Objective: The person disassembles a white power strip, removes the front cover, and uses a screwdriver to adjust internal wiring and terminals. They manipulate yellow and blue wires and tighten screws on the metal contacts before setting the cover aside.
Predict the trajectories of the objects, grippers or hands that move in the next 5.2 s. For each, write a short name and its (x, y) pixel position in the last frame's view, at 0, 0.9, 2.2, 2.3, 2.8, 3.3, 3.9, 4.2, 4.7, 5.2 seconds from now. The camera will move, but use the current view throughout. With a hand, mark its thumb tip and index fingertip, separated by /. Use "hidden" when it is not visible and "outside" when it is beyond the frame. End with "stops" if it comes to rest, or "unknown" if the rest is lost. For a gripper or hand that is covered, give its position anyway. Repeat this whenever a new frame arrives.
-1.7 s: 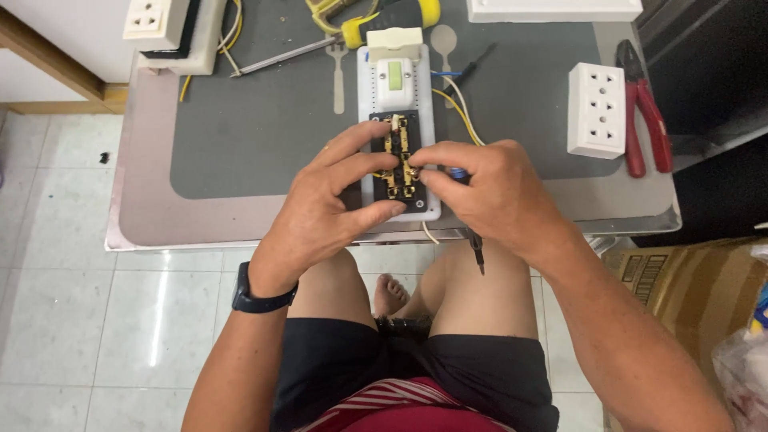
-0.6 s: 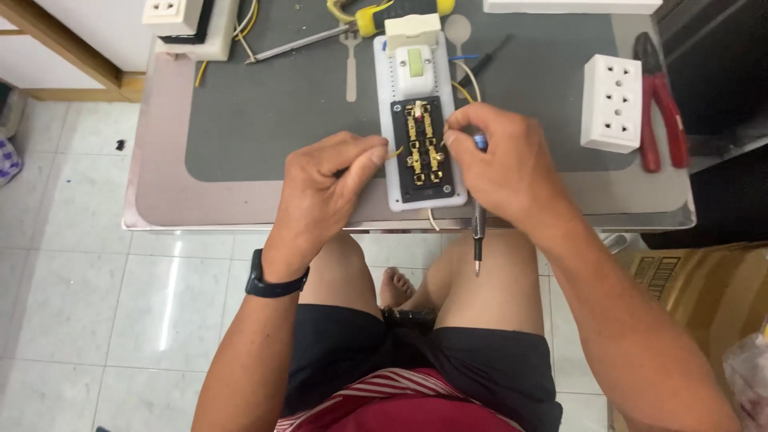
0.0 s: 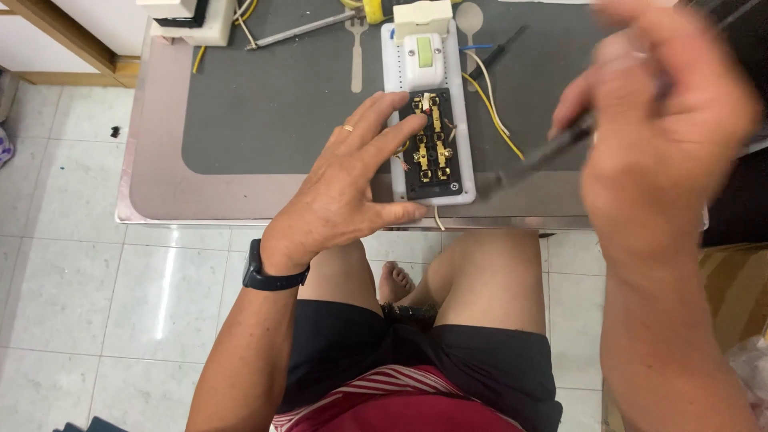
dark precision screwdriver with blue cap: (564, 142) (480, 151) (462, 149) (461, 149) (476, 160) (480, 152) (483, 153) (492, 144) (483, 147) (496, 151)
left hand: (426, 212)/(425, 119) (429, 203)/(430, 137) stops
right hand: (600, 47)/(587, 15) (492, 77)/(470, 43) (433, 88)/(410, 74) (434, 97)/(438, 49) (463, 131)/(462, 99) (494, 131)/(453, 98) (480, 135)/(434, 98) (477, 111)/(464, 83) (489, 135)/(443, 83) (493, 113)/(472, 101)

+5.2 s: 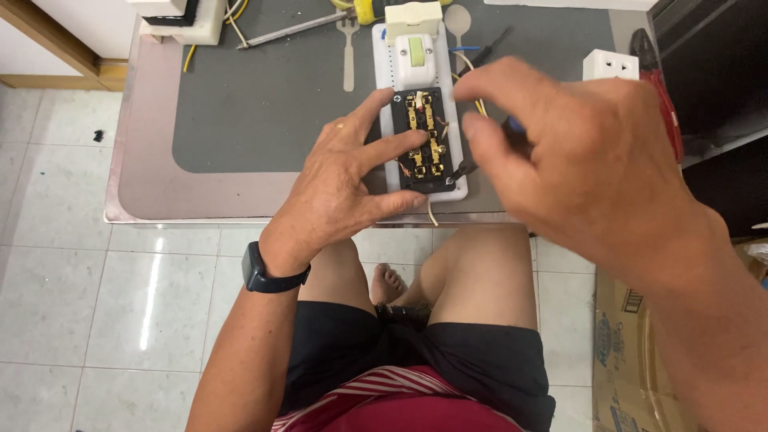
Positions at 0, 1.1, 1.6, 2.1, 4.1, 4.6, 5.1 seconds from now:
dark precision screwdriver with blue cap: (492, 144) (488, 141) (492, 139) (499, 145) hidden hidden (707, 340)
left hand: (424, 200)/(422, 136) (424, 204)/(421, 138) (423, 202)/(421, 137) (422, 200)/(421, 137) (462, 168)/(447, 173) (517, 90)/(503, 95) (559, 75)/(553, 79)
right hand: (488, 107)/(468, 95) (483, 108)/(461, 80) (474, 122)/(455, 64) (499, 124)/(461, 68) unknown

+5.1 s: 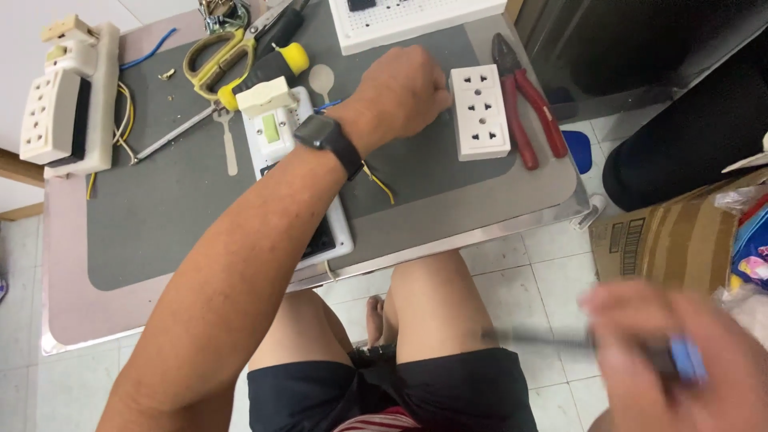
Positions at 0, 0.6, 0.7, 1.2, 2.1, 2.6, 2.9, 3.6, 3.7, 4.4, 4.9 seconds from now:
dark precision screwdriver with blue cap: (588, 343) (574, 283) (598, 276) (629, 265) (218, 155) (220, 149) hidden hidden hidden (230, 133) (226, 150)
white three-outlet socket cover: (480, 112) (487, 107) (484, 100) (463, 87) stops
left hand: (427, 96)/(417, 104) (486, 155)/(492, 60) (485, 147)/(486, 55) (347, 66)/outside (287, 270)/(253, 200) (284, 271)/(258, 209) (286, 268)/(260, 209) (298, 265)/(276, 210) (296, 266)/(274, 211) (297, 264)/(269, 214) (296, 264)/(267, 214)
right hand: (611, 287)/(659, 244) (607, 250)/(613, 201) (639, 241)/(648, 191) (668, 241)/(686, 188) (196, 117)/(158, 76) (200, 116)/(169, 97) (187, 122)/(155, 115) (199, 118)/(153, 112) (176, 115)/(141, 89) (197, 96)/(181, 84) (183, 105)/(155, 103)

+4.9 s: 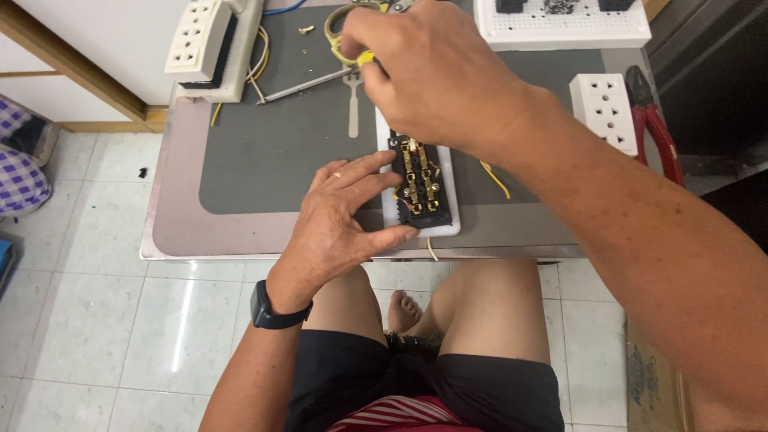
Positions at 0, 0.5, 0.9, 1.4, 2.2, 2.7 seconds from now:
dark precision screwdriver with blue cap: (393, 113) (384, 127) (386, 111) (381, 110) (382, 121) (381, 132)
right hand: (378, 61)/(355, 53) (381, 72)/(349, 59) (374, 65)/(352, 50) (374, 67)/(349, 52) (371, 68)/(349, 58) (367, 74)/(344, 65)

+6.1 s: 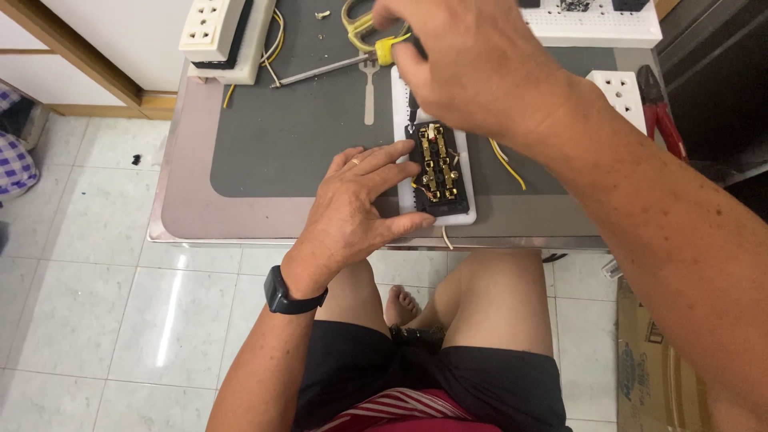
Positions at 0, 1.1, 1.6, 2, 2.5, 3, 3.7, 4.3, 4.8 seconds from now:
dark precision screwdriver with blue cap: (414, 101) (421, 100) (425, 115) (501, 125) (601, 137) (584, 168) (586, 156) (552, 167) (540, 156)
small silver screw: (410, 128) (420, 133) (419, 136) (423, 140) hidden hidden (590, 109) stops
left hand: (431, 222)/(417, 169) (407, 182)/(409, 154) (407, 135)/(396, 150) (403, 138)/(378, 146) (411, 117)/(404, 125) (564, 88)/(550, 94) (458, 145)/(448, 104) (430, 194)/(430, 182) (399, 171)/(411, 162)
right hand: (411, 42)/(388, 24) (410, 56)/(393, 6) (431, 69)/(400, 17) unknown

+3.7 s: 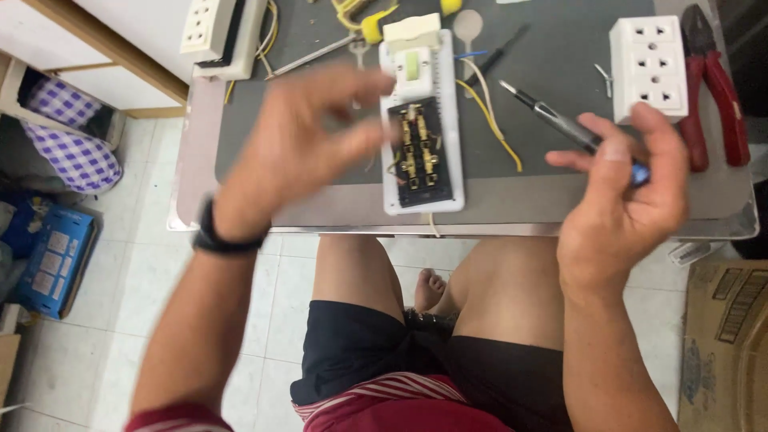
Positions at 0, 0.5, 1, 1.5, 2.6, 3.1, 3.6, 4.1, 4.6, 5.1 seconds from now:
dark precision screwdriver with blue cap: (574, 132) (503, 150) (479, 140) (465, 137) (461, 119) (456, 117) (450, 113) (444, 109) hidden hidden
left hand: (409, 130)/(398, 87) (398, 182)/(398, 169) (363, 159)/(380, 149) (388, 172)/(395, 156) (397, 172)/(402, 156) (392, 170)/(390, 139) (406, 173)/(398, 136) (433, 153)/(430, 163) (422, 163)/(431, 154) (424, 139)/(434, 143)
right hand: (620, 143)/(633, 112) (532, 115)/(561, 71) (498, 99)/(511, 60) (479, 94)/(487, 58) (459, 78)/(450, 47) unknown

